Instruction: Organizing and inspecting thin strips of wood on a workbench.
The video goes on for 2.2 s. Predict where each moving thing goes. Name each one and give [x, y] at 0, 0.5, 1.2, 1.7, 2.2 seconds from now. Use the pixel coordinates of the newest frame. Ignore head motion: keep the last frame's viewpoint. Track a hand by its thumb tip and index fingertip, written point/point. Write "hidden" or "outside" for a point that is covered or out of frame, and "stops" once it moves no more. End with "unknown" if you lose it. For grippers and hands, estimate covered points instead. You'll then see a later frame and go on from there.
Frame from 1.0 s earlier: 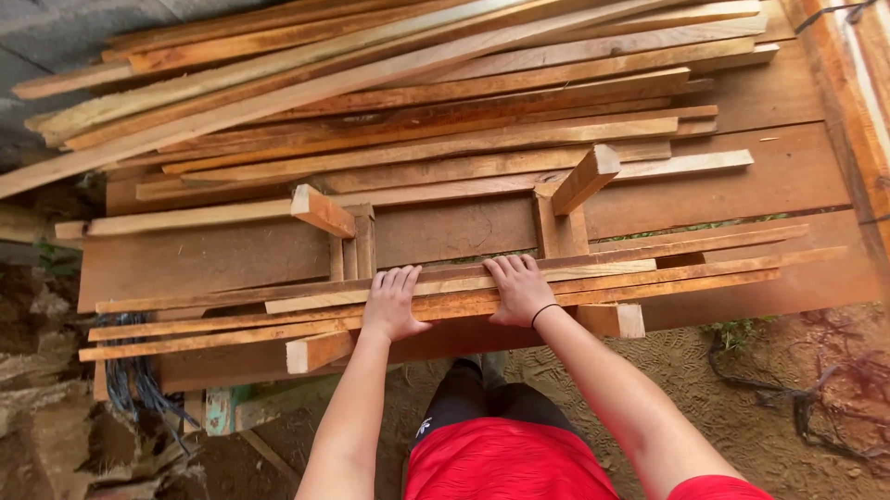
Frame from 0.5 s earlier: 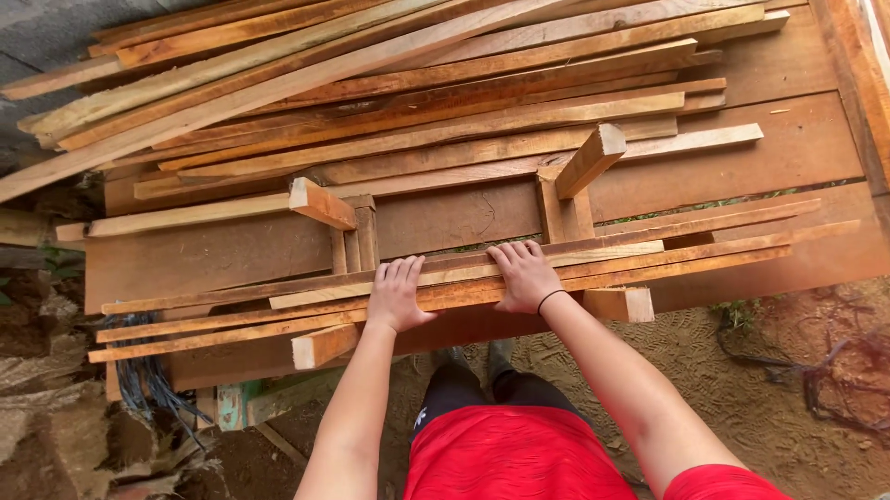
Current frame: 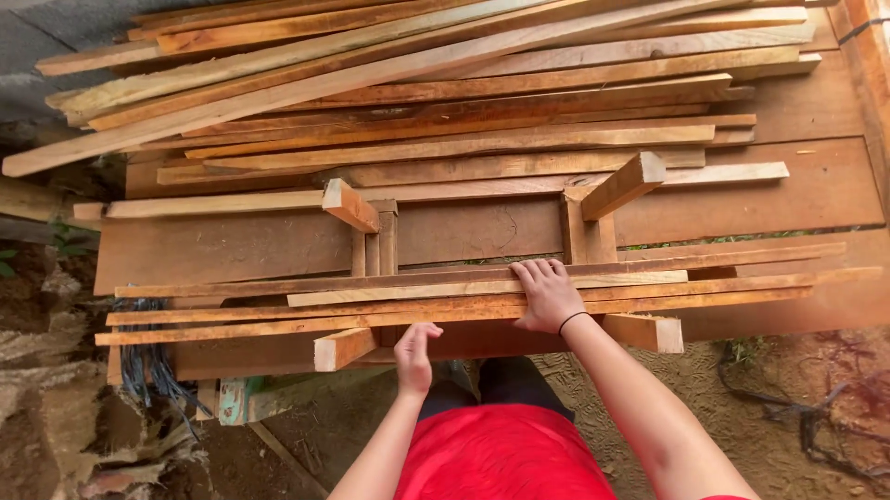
bundle of thin wooden strips: [480, 297] [474, 295] [476, 249] [466, 234] [466, 231]
left hand: [423, 324]/[439, 338] [424, 318]/[443, 305] [427, 267]/[447, 260] [423, 255]/[443, 251] [457, 206]/[452, 211]
right hand: [518, 326]/[514, 264] [520, 323]/[506, 256] [518, 267]/[502, 211] [517, 246]/[500, 195] [499, 257]/[492, 197]

